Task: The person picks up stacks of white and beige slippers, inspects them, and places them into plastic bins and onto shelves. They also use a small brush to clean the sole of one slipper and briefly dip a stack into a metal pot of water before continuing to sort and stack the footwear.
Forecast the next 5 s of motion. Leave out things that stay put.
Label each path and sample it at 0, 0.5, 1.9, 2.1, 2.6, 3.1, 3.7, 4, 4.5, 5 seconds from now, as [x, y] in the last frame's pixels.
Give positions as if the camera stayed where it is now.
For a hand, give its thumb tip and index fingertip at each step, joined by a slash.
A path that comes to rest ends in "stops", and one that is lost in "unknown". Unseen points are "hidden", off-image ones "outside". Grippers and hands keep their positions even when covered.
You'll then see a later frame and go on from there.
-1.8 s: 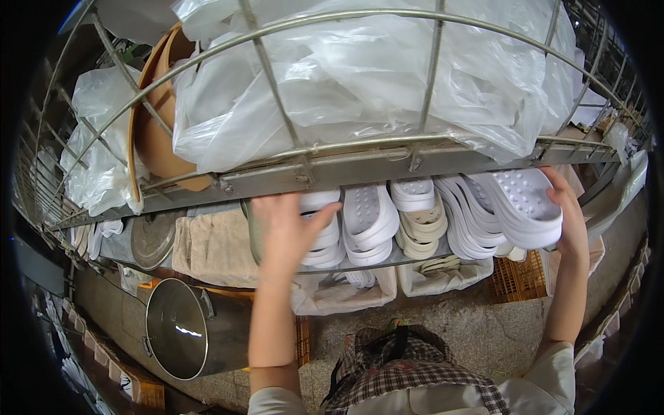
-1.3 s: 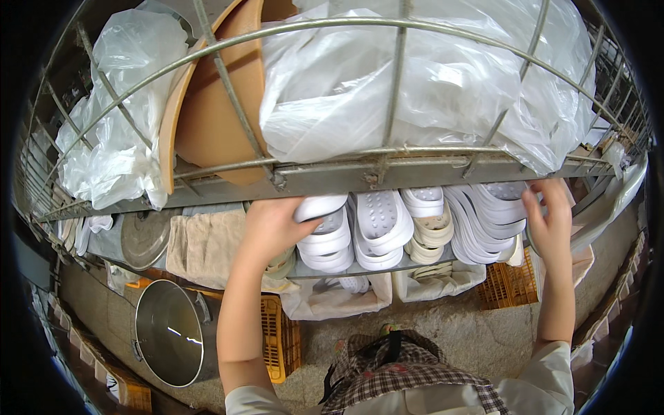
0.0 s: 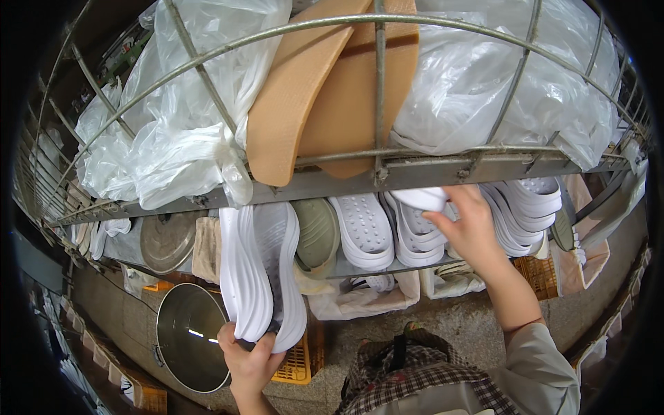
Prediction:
stack of white slipper soles: [262, 273] [266, 271] [379, 194] [379, 194] [379, 194] [379, 194] hidden hidden hidden hidden
white perforated slipper: [419, 198] [370, 217] hidden hidden hidden hidden hidden hidden hidden hidden
flat white shoe sole: hidden hidden hidden hidden [99, 239] [99, 239] [99, 239] [99, 239] [104, 236] [82, 268]
left hand: [275, 350]/[267, 337] [279, 349]/[272, 338] [396, 351]/[409, 334] outside/[328, 411] outside outside [129, 395]/[125, 386] [118, 380]/[116, 372] [102, 351]/[99, 342] [98, 344]/[97, 335]
right hand: [430, 215]/[439, 185] [394, 262]/[387, 235] [442, 372]/[440, 369] [408, 405]/[417, 396] outside outside [121, 379]/[121, 377] [108, 326]/[110, 330] [111, 244]/[124, 245] [97, 289]/[102, 281]

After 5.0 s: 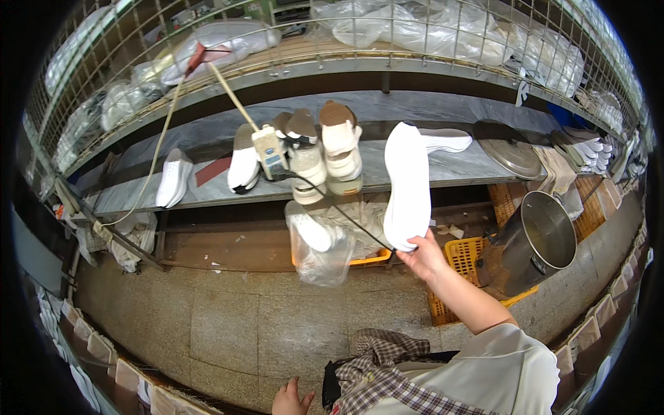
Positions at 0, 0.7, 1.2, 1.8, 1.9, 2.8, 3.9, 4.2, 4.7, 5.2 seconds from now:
flat white shoe sole: [407, 187] [372, 159] hidden hidden hidden hidden hidden hidden hidden hidden
left hand: [310, 395]/[294, 377] [322, 410]/[303, 405] outside outside outside [132, 388]/[128, 387] unknown
right hand: [412, 238]/[417, 220] [343, 220]/[342, 217] [311, 373]/[301, 376] [273, 382]/[267, 384] [262, 383]/[255, 383] [155, 341]/[154, 342] [116, 347]/[117, 348] [115, 349]/[114, 349] [120, 342]/[121, 341] [114, 337]/[114, 337]

